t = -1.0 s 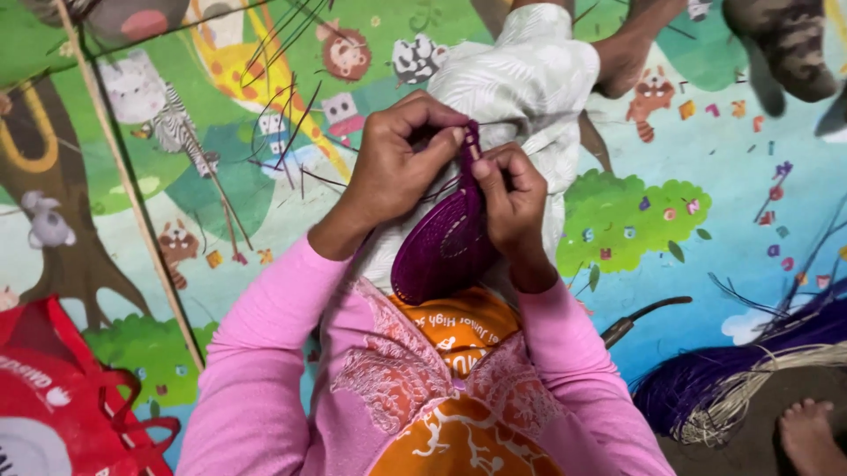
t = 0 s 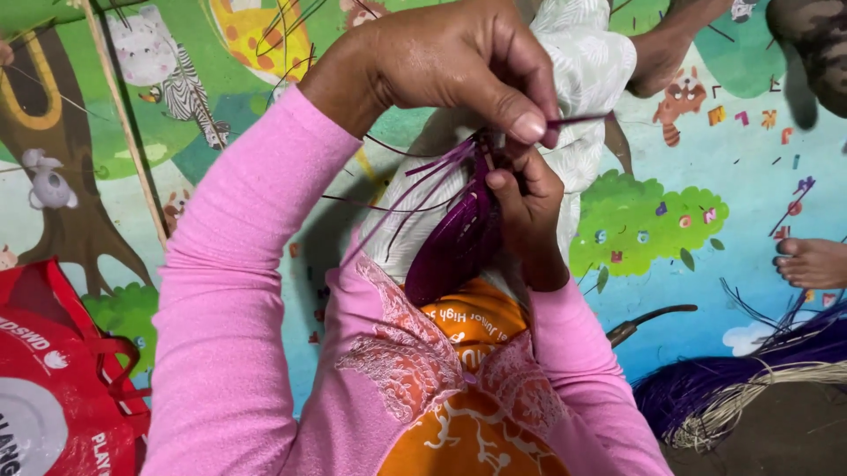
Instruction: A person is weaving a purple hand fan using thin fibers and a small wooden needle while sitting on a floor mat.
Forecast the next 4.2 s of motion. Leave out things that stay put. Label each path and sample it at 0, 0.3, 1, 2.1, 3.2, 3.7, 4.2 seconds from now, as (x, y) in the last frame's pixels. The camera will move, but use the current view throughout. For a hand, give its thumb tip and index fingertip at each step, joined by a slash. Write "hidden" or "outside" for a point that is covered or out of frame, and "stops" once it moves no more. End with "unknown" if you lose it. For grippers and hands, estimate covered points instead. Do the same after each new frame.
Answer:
left hand: (536, 140)/(549, 135) (525, 147)/(525, 132) (482, 117)/(467, 111) (473, 122)/(476, 119) (467, 107)/(468, 109) (467, 111)/(472, 110) (476, 114)/(474, 115)
right hand: (496, 169)/(493, 166) (498, 165)/(507, 185) (495, 166)/(506, 189) (492, 170)/(506, 193) (554, 162)/(552, 167) (480, 143)/(491, 152) (483, 145)/(489, 156)

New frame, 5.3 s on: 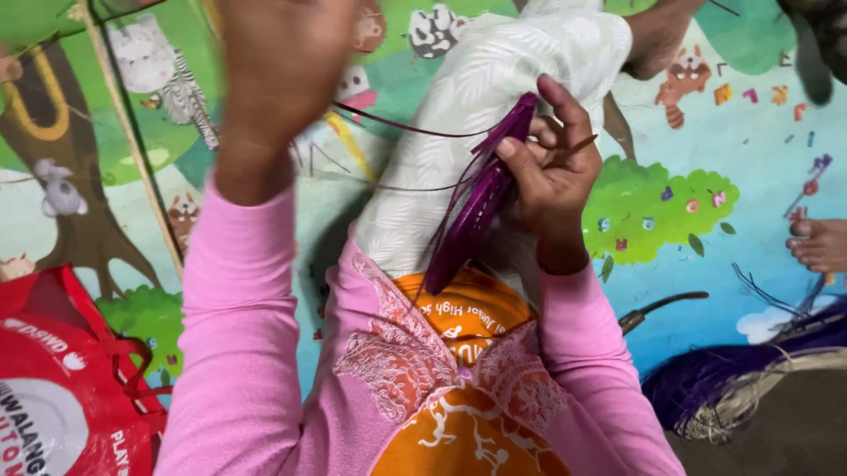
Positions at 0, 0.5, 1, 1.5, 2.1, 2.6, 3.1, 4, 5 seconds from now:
purple woven hand fan: (479, 205) (499, 212) (499, 199) (511, 207) (504, 212) (508, 210) (506, 211) stops
small wooden needle: (577, 147) (595, 160) (582, 125) (597, 118) (593, 118) (590, 120) stops
left hand: (458, 27)/(464, 20) (521, 157)/(520, 107) (540, 4)/(533, 7) (509, 61)/(514, 55) (566, 92)/(579, 80) (582, 34)/(568, 31) (540, 76)/(560, 76) (507, 207)/(515, 198) (401, 48)/(356, 16)
right hand: (502, 142)/(546, 84) (526, 163)/(554, 125) (521, 135)/(542, 94) (544, 124)/(559, 92) (540, 126)/(559, 92) (537, 125)/(553, 91) (537, 129)/(550, 92) (544, 127)/(551, 91) (534, 131)/(543, 94)

